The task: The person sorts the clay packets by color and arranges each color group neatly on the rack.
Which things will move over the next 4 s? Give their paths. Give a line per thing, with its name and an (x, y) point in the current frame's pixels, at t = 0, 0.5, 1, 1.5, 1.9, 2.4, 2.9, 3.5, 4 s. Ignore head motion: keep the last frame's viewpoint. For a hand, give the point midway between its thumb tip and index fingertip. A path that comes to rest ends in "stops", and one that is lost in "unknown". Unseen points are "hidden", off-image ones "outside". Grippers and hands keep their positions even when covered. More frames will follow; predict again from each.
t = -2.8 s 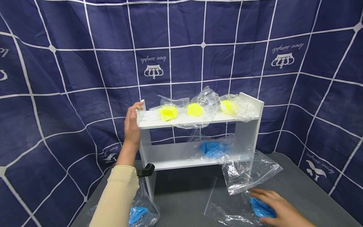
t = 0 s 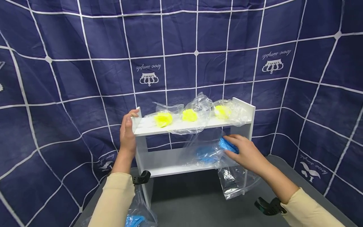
left hand: (129, 119) (130, 119) (129, 119) (129, 119) (129, 119) (130, 118) (127, 120) (129, 170) (125, 217)
right hand: (223, 146) (226, 147) (224, 150) (229, 141) (257, 110) (247, 107) stops

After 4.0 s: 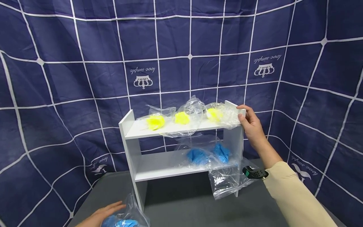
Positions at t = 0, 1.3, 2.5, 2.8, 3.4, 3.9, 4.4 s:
blue clay packet in clear bag: (127, 224) (130, 225) (144, 201) (154, 178) (167, 154) (164, 157) (164, 158)
left hand: (117, 221) outside (139, 203) (148, 180) (162, 156) (160, 158) (155, 154)

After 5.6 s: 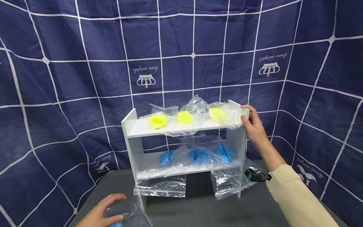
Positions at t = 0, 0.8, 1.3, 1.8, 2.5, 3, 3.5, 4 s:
blue clay packet in clear bag: (117, 224) (116, 222) (119, 221) (131, 222) (155, 206) (165, 160) (163, 154) hidden
left hand: (122, 211) outside outside outside (154, 207) (165, 162) (163, 153) unknown

